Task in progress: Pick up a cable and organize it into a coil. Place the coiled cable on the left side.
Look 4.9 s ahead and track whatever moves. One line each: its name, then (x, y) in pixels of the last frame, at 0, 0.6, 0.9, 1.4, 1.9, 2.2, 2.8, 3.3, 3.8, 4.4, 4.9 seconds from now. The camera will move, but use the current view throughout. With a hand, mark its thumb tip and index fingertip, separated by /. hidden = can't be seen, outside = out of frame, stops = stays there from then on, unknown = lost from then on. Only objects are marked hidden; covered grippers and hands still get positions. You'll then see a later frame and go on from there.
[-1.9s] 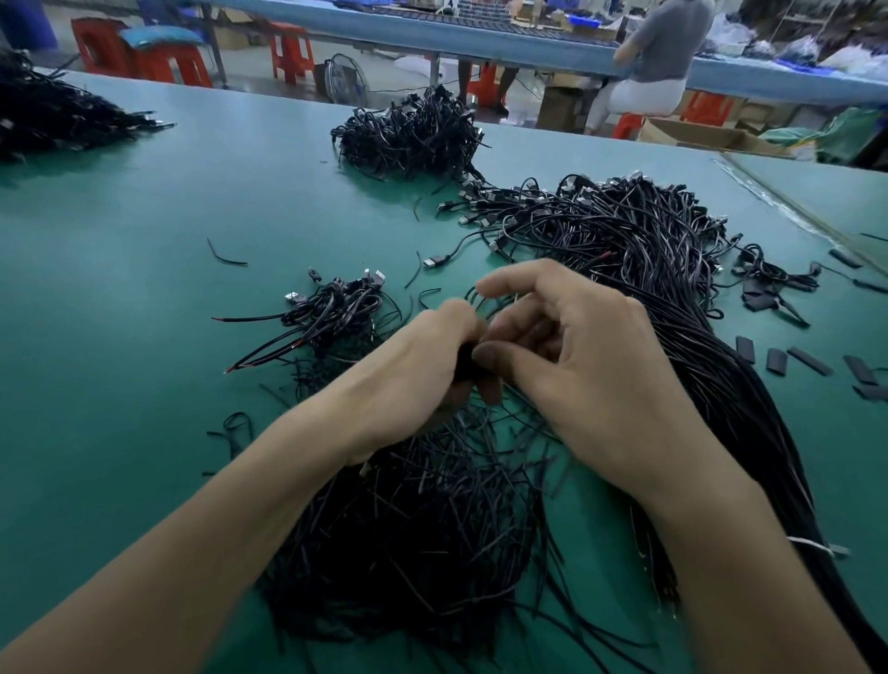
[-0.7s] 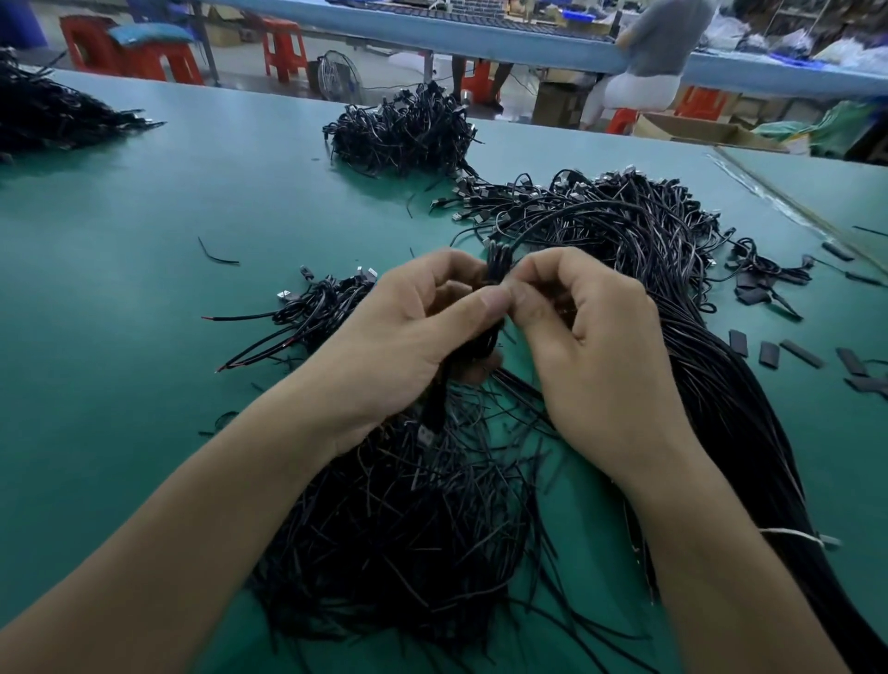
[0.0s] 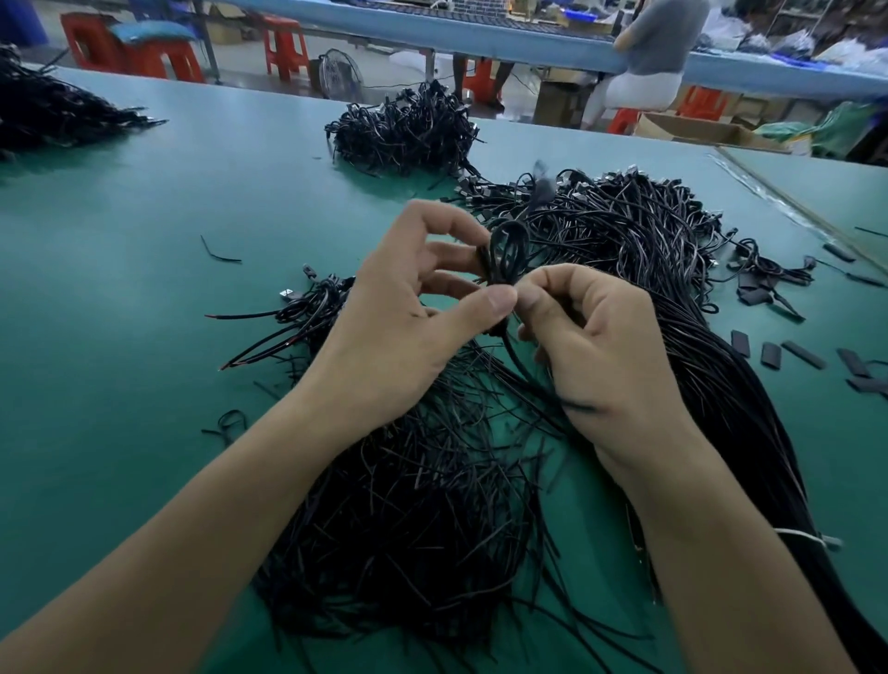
black USB cable: (505, 271) (469, 292) (473, 312) (526, 279) (466, 328) (494, 304) (481, 294) (324, 284) hidden hidden hidden
black USB cable: hidden hidden hidden hidden hidden hidden hidden hidden (528, 362) (420, 276) (473, 310)
left hand: (515, 291)/(490, 241) (453, 267)/(477, 275) (505, 305)/(489, 262) (520, 325)/(512, 321) (482, 252)/(511, 285) (473, 232)/(523, 278) (483, 321)/(468, 345) (314, 277)/(276, 283) (446, 311)/(438, 314) (297, 176)/(380, 228) (459, 275)/(429, 310)
right hand: (514, 280)/(506, 303) (495, 299)/(490, 301) (489, 300)/(479, 304) (523, 274)/(520, 281) (482, 309)/(471, 305) (508, 300)/(499, 307) (501, 291)/(493, 316) (541, 394)/(550, 377) (559, 367)/(548, 363) (507, 277)/(571, 329) (513, 256)/(483, 327)

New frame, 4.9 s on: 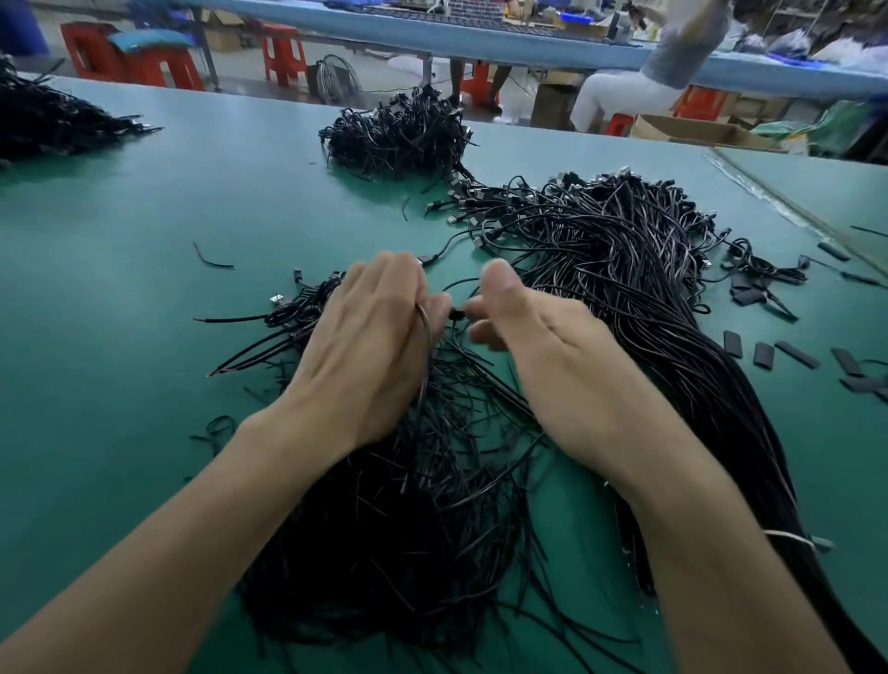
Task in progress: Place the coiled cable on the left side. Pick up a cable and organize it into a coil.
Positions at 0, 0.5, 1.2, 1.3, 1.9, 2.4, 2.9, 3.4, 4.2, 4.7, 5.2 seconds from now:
black USB cable: (455, 314) (454, 247) (484, 305) (498, 292) (411, 337) (463, 354) (411, 309) (454, 318) (463, 361) (447, 372) (467, 348)
left hand: (441, 279)/(413, 314) (370, 228)/(368, 222) (470, 282)/(453, 368) (486, 281)/(493, 378) (395, 226)/(442, 215) (501, 296)/(492, 382) (396, 213)/(443, 201) (470, 259)/(444, 334) (479, 278)/(455, 367) (464, 307)/(474, 363) (473, 255)/(482, 386)
right hand: (489, 260)/(467, 331) (555, 274)/(528, 317) (498, 284)/(488, 309) (503, 271)/(493, 289) (433, 359)/(448, 403) (516, 285)/(527, 307) (443, 327)/(439, 362) (492, 271)/(495, 310) (464, 323)/(495, 323) (452, 328)/(473, 329) (473, 298)/(497, 305)

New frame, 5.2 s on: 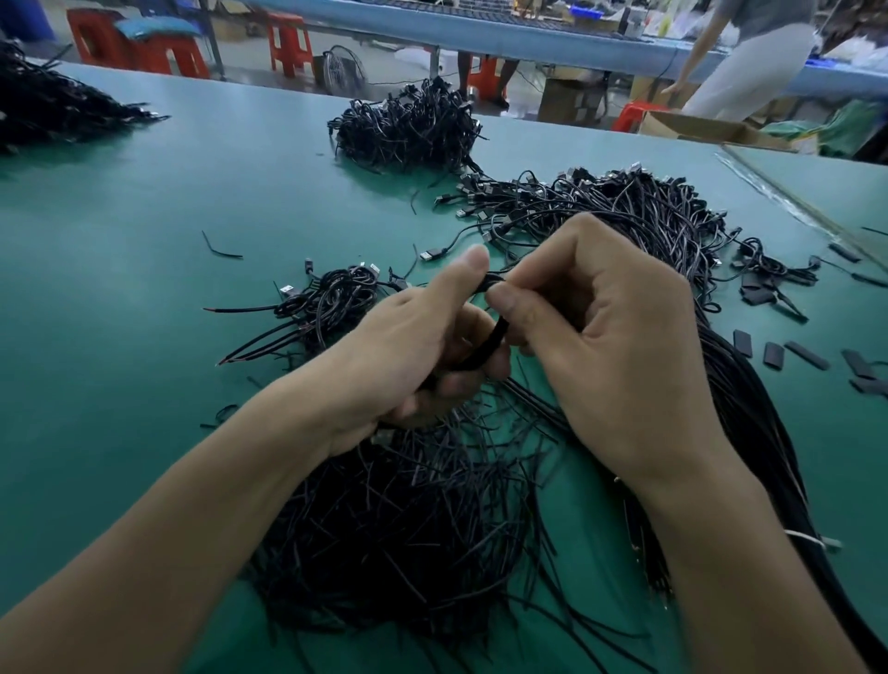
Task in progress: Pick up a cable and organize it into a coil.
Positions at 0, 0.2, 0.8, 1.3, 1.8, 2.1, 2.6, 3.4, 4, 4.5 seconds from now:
black USB cable: (483, 341) (468, 312) (441, 285) (483, 291) (446, 254) (450, 282) (455, 323) (467, 362) (468, 383) (464, 388)
black twist tie: hidden hidden hidden (511, 266) (387, 219) hidden hidden (468, 333) (463, 365) (462, 368)
left hand: (490, 247)/(497, 379) (472, 261)/(443, 342) (429, 236)/(399, 318) (477, 230)/(471, 343) (413, 203)/(471, 272) (449, 293)/(437, 350) (453, 263)/(472, 350) (499, 298)/(511, 411) (499, 446)/(464, 423) (495, 441)/(459, 433)
right hand: (490, 290)/(514, 297) (472, 340)/(494, 305) (429, 422)/(424, 425) (517, 272)/(512, 258) (456, 296)/(448, 302) (441, 306)/(438, 302) (458, 362)/(472, 332) (480, 333)/(490, 332) (462, 376)/(470, 353) (470, 377)/(455, 350)

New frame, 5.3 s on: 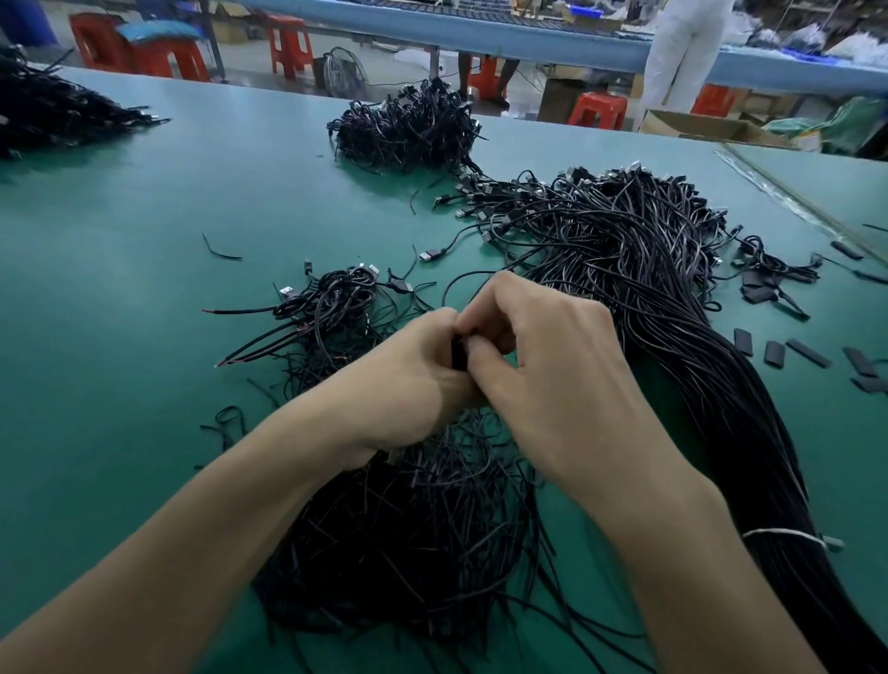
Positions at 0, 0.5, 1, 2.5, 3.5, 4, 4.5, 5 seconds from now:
black USB cable: (459, 353) (474, 328) (495, 280) (498, 289) (467, 322) (472, 305) (333, 298) hidden
black twist tie: (462, 341) (481, 315) (503, 287) (503, 310) (482, 323) hidden hidden hidden
left hand: (479, 380)/(480, 375) (489, 343)/(474, 351) (494, 286)/(512, 264) (488, 316)/(482, 237) (446, 279)/(467, 256) (482, 327)/(491, 302) (282, 309)/(337, 273) (301, 246)/(361, 249)
right hand: (473, 337)/(458, 335) (478, 316)/(502, 298) (505, 284)/(532, 270) (489, 314)/(520, 315) (467, 327)/(501, 328) (491, 307)/(529, 312) (551, 376)/(564, 367) (573, 371)/(574, 354)

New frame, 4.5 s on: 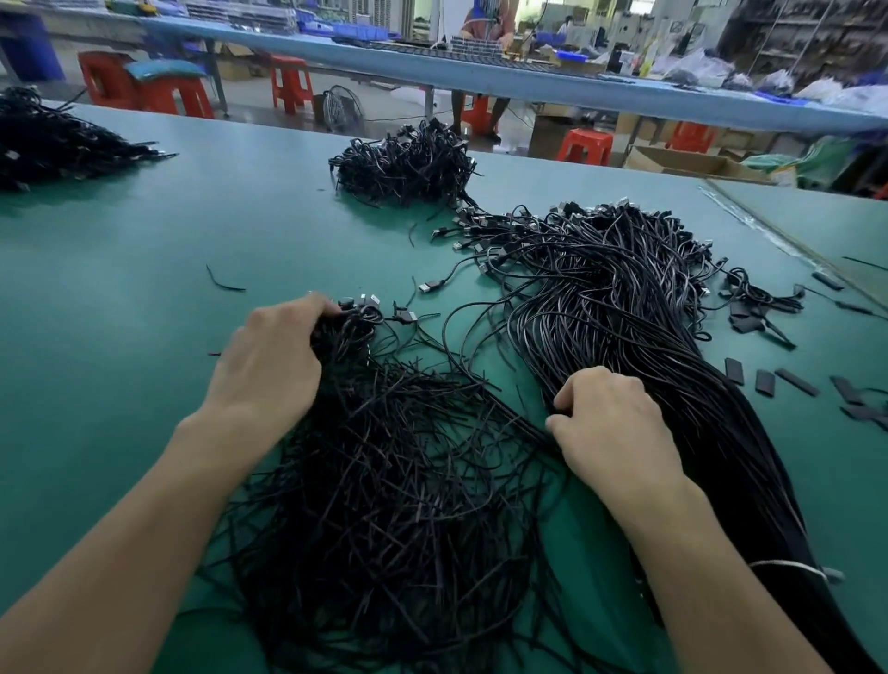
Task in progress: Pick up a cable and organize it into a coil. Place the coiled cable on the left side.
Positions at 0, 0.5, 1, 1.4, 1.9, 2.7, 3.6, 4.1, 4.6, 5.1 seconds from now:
black USB cable: hidden hidden (513, 335) (310, 366) (423, 326) (419, 252) (374, 368) (432, 405) (403, 316) (431, 376)
left hand: (287, 341)/(341, 307) (310, 283)/(368, 286) (402, 329)/(440, 335) (425, 303)/(441, 316) (235, 194)/(312, 269) (377, 256)/(386, 278) (370, 235)/(442, 239) (471, 314)/(468, 394) (412, 238)/(461, 269) (465, 302)/(464, 401)
right hand: (550, 406)/(563, 398) (572, 402)/(572, 384) (528, 333)/(524, 343) (310, 452)/(315, 459) (614, 371)/(615, 371) (514, 287)/(485, 311) (424, 372)/(418, 401) (443, 355)/(450, 384) (463, 318)/(460, 365) (446, 324)/(470, 344)

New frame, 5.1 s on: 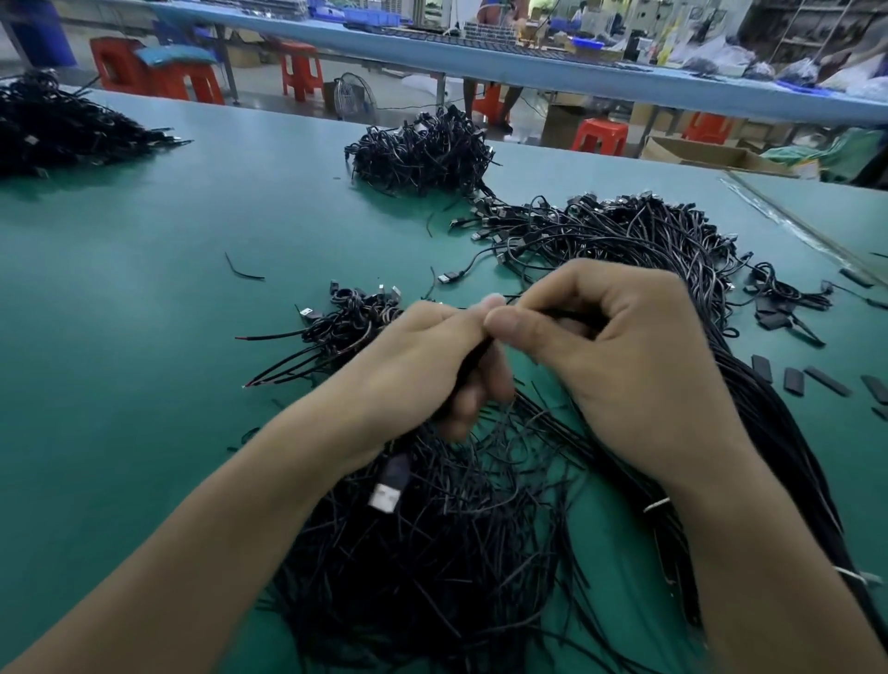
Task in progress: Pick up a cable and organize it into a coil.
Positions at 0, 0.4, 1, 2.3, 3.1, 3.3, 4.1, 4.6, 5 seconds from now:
black USB cable: (465, 368) (434, 306) (480, 342) (456, 313) (458, 315) (481, 319) (442, 287) (479, 386) (486, 372)
black twist tie: hidden hidden hidden hidden (540, 382) (558, 303) (386, 295) (463, 333) (459, 372)
left hand: (499, 293)/(499, 395) (426, 205)/(494, 216) (516, 269)/(463, 373) (450, 263)/(424, 344) (435, 244)/(432, 354) (471, 259)/(454, 351) (420, 239)/(425, 333) (543, 359)/(486, 389) (506, 448)/(485, 414)
right hand: (484, 315)/(506, 335) (450, 352)/(451, 396) (498, 327)/(508, 336) (477, 359)/(491, 331) (529, 339)/(534, 355) (562, 275)/(565, 284) (436, 329)/(436, 326) (485, 348)/(495, 346) (461, 375)/(456, 368)

